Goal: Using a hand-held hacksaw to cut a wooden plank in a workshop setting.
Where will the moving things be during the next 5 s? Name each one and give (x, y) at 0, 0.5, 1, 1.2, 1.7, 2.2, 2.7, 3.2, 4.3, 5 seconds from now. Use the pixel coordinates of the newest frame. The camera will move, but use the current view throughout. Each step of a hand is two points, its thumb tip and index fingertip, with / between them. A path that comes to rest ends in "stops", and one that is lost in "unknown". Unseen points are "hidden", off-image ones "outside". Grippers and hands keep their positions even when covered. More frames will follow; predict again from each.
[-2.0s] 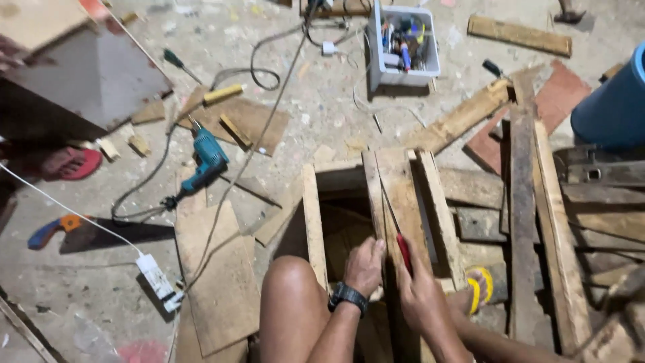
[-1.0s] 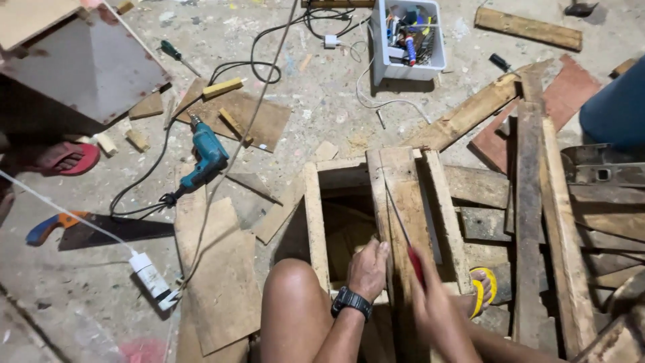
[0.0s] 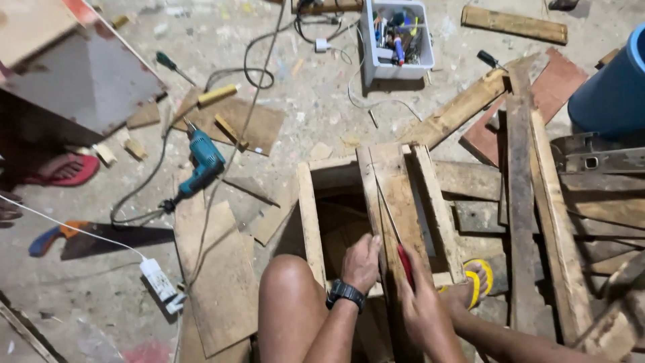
red-handled hand saw: (396, 234) (386, 212) (390, 206) (389, 222) (383, 201) (394, 229) (396, 249) (394, 242) (389, 222) (396, 235)
left hand: (375, 239)/(376, 246) (376, 240)/(374, 254) (399, 241)/(397, 229) (440, 265)/(428, 274) (431, 217)/(414, 237) (446, 249)/(441, 262) (464, 289)/(445, 315) (456, 275)/(443, 299) (450, 247)/(436, 264) (463, 270)/(447, 304)
right hand: (405, 284)/(407, 247) (393, 251)/(395, 219) (396, 244)/(397, 219) (403, 242)/(402, 226) (417, 277)/(415, 268) (406, 280)/(403, 280) (406, 297)/(402, 297) (404, 297)/(397, 294) stops

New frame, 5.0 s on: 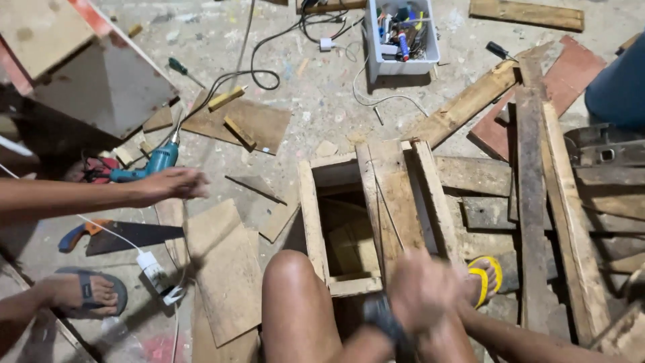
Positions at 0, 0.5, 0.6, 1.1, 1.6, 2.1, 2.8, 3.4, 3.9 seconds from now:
red-handled hand saw: (397, 234) (396, 230) (397, 248) (395, 230) (391, 213) (387, 209) (390, 212) stops
left hand: (459, 268)/(444, 302) (453, 246)/(437, 277) (462, 279)/(448, 318) (448, 251)/(436, 278) (439, 227)/(418, 255) (434, 226)/(416, 255) (435, 226)/(418, 251) (432, 226)/(423, 246) (434, 231)/(420, 254)
right hand: (406, 296)/(398, 292) (418, 315)/(416, 310) (422, 326)/(419, 319) (413, 307)/(408, 301) (399, 275)/(398, 262) (392, 272)/(399, 257) (394, 276)/(403, 250) (395, 275)/(399, 252) (394, 277)/(400, 261)

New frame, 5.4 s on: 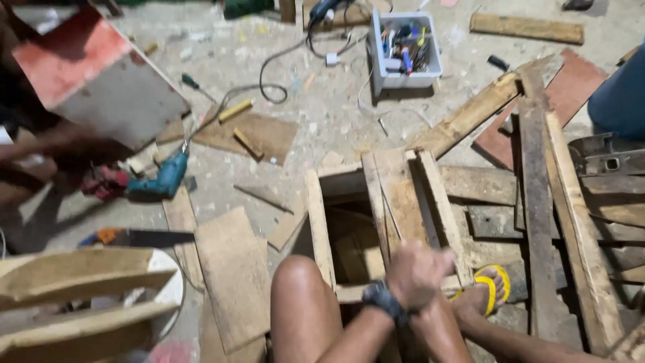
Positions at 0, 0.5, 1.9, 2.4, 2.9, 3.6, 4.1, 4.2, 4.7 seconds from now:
red-handled hand saw: (397, 232) (391, 209) (397, 232) (395, 213) (396, 223) (398, 221) stops
left hand: (447, 255)/(437, 273) (437, 223)/(418, 253) (454, 261)/(448, 275) (443, 230)/(425, 261) (448, 245)/(432, 273) (446, 238)/(428, 269) stops
right hand: (404, 287)/(403, 276) (397, 272)/(400, 253) (411, 319)/(409, 310) unknown

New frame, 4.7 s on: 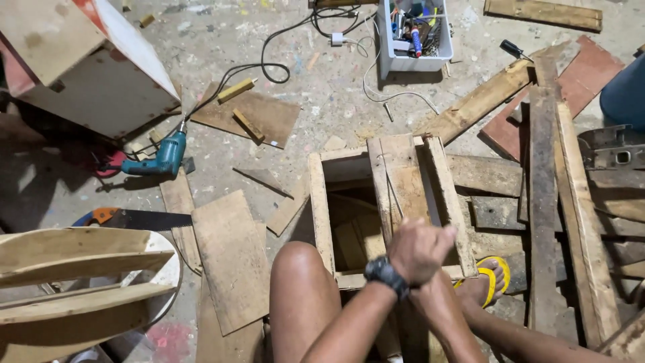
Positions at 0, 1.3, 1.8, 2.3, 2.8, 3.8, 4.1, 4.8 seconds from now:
red-handled hand saw: (400, 210) (398, 207) (397, 216) (404, 239) (408, 252) (394, 209) (398, 256) (411, 246)
left hand: (449, 230)/(432, 260) (443, 223)/(425, 252) (446, 237)/(437, 258) (457, 270)/(445, 300) (462, 284)/(451, 308) (444, 231)/(425, 261) (462, 296)/(449, 324) (462, 292)/(446, 315)
right hand: (409, 281)/(409, 285) (405, 276)/(405, 265) (412, 296)/(408, 285) (412, 309)/(409, 296) (413, 338)/(412, 325) (393, 284)/(400, 260) (402, 298)/(402, 284) unknown

